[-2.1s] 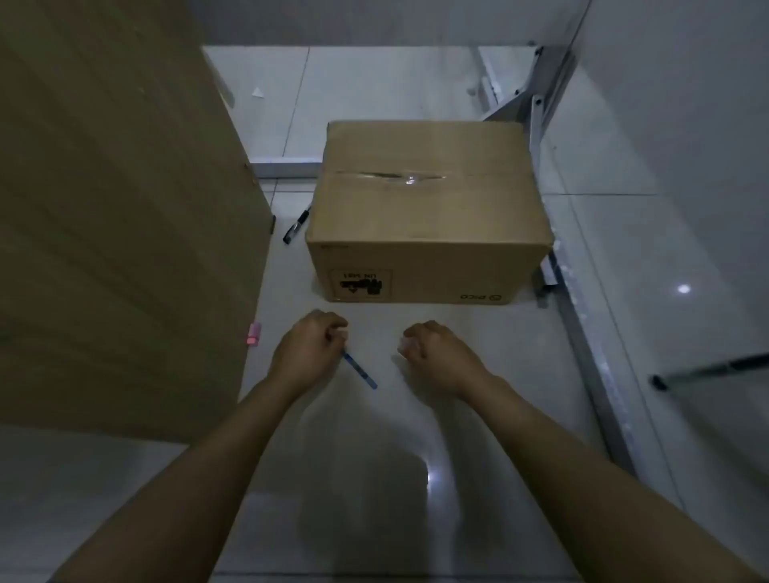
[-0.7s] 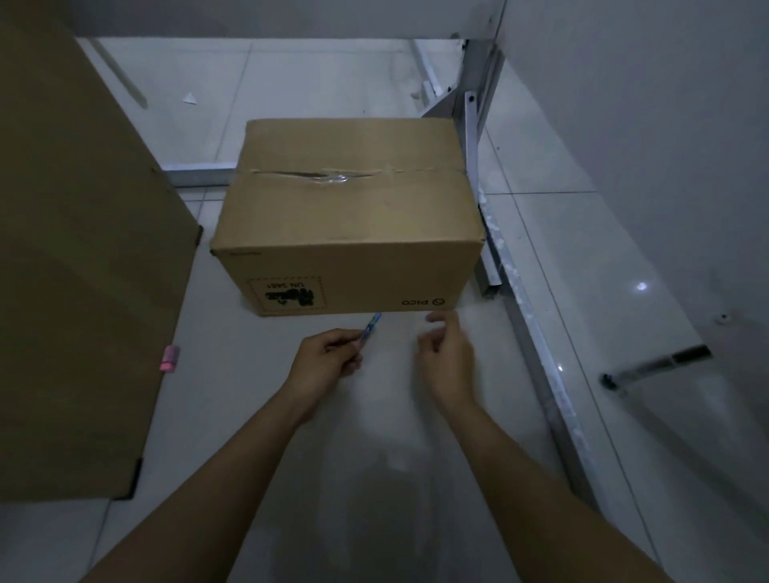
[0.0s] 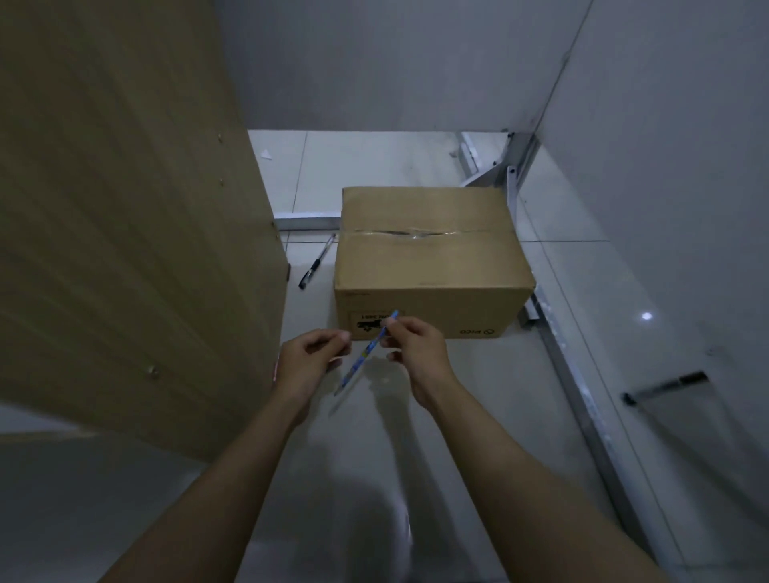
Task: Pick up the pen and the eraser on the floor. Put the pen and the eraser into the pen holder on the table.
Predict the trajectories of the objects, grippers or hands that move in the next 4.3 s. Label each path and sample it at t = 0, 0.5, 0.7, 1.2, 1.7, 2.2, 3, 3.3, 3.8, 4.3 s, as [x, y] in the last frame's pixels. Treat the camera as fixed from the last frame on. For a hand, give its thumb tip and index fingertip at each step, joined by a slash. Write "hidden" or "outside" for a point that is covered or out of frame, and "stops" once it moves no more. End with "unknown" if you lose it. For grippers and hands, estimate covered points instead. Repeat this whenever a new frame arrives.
blue patterned pencil: [365, 353] [377, 373] [376, 375] [395, 383] [388, 320] [401, 218] [372, 190] [373, 191] [415, 182] [485, 107]
pink eraser: hidden hidden hidden [340, 360] [350, 284] [365, 172] [341, 167] [342, 168] [382, 143] [434, 56]
black and clear pen: [317, 262] [317, 262] [317, 262] [317, 262] [317, 262] [317, 262] [317, 262] [321, 253] [326, 157] [405, 50]
left hand: [346, 335]/[350, 337] [296, 378]/[289, 361] [288, 380]/[290, 373] [339, 352]/[332, 343] [346, 272]/[339, 260] [313, 187]/[307, 186] [322, 255]/[312, 247] [317, 256]/[314, 258] [320, 170]/[329, 166] [437, 36]/[440, 55]
right hand: [384, 320]/[380, 327] [383, 338]/[378, 344] [380, 340]/[378, 347] [384, 350]/[372, 354] [346, 279]/[345, 290] [368, 174]/[370, 184] [340, 158]/[347, 180] [340, 159]/[348, 179] [378, 134]/[388, 158] [440, 41]/[440, 70]

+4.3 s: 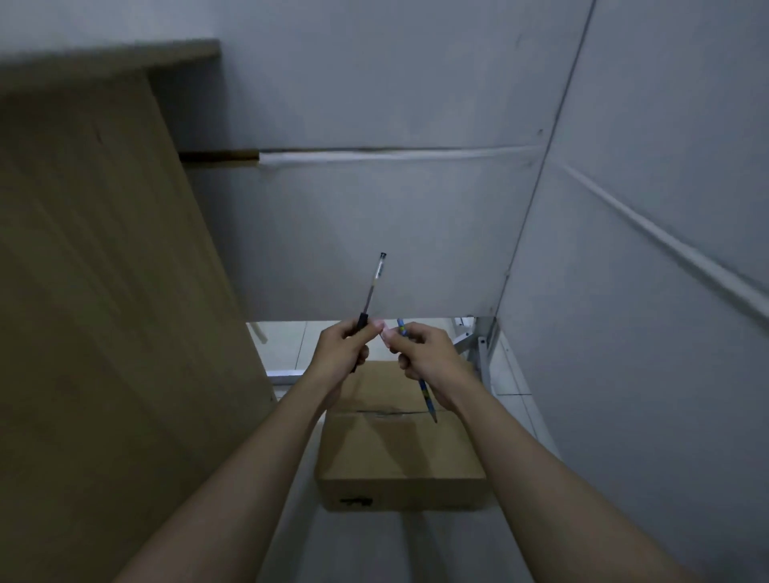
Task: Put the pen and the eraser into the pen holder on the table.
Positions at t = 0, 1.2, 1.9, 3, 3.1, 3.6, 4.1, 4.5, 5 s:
blue patterned pencil: [418, 371] hidden outside outside outside outside outside outside outside
pink eraser: [382, 328] hidden outside outside stops
black and clear pen: [368, 305] hidden outside outside outside outside outside outside outside

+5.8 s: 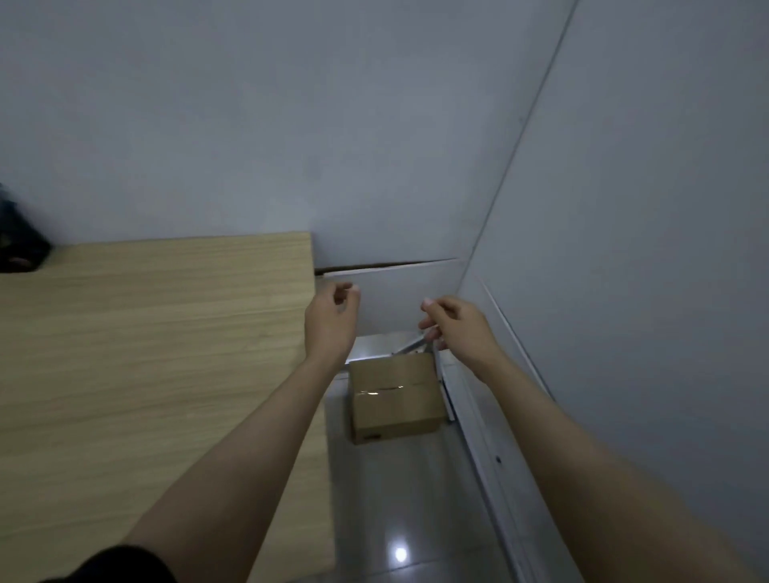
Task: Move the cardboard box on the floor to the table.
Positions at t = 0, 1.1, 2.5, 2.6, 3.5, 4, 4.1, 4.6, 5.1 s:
cardboard box: [395, 397] [397, 395] [395, 399] [395, 400] [423, 364] [448, 311] [454, 293] [362, 225] [216, 258]
left hand: [353, 287]/[353, 287] [369, 388]/[362, 382] [361, 385]/[351, 388] [361, 385]/[352, 388] [381, 339]/[366, 343] [385, 279]/[364, 287] [387, 258]/[364, 267] [272, 177]/[251, 179] [116, 220]/[98, 222]
right hand: [426, 301]/[420, 314] [418, 382]/[423, 371] [420, 377]/[436, 376] [420, 377]/[436, 376] [460, 343]/[476, 348] [493, 278]/[513, 281] [500, 259]/[521, 263] [419, 185]/[446, 194] [278, 202]/[310, 197]

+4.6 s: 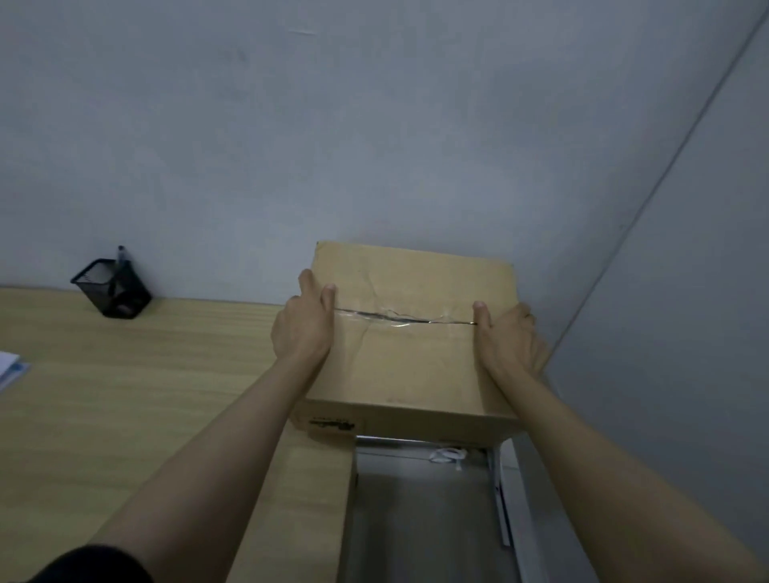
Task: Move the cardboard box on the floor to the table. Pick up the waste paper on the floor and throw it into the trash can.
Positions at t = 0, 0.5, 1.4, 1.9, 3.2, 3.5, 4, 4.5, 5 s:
cardboard box: [411, 343] [303, 362] [279, 345] [278, 329] [282, 324] [279, 323] [253, 315] stops
left hand: [327, 282]/[309, 278] [188, 301]/[176, 298] [218, 341]/[220, 325] [204, 313]/[198, 311] [178, 326]/[161, 297] [181, 327]/[131, 310] [298, 345]/[261, 328] [441, 401]/[433, 389] [439, 465]/[437, 461]
right hand: [485, 300]/[518, 309] [335, 296]/[369, 291] [263, 335]/[299, 311] [250, 312]/[291, 297] [287, 312]/[336, 297] [290, 326]/[335, 311] [370, 367]/[382, 350] [482, 411]/[485, 399] [459, 478]/[462, 470]

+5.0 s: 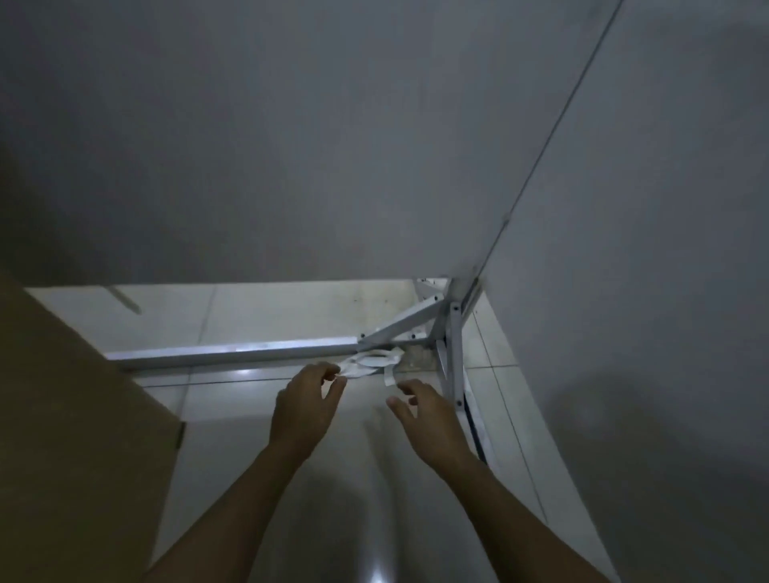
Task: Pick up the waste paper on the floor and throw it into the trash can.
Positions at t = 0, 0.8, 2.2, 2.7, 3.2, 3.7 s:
crumpled white paper: [370, 363] [367, 368] [319, 304] hidden hidden hidden
left hand: [343, 374]/[340, 369] [356, 421]/[340, 384] [287, 200]/[311, 234] unknown
right hand: [389, 395]/[395, 379] [382, 368]/[388, 357] [348, 248]/[351, 198] unknown

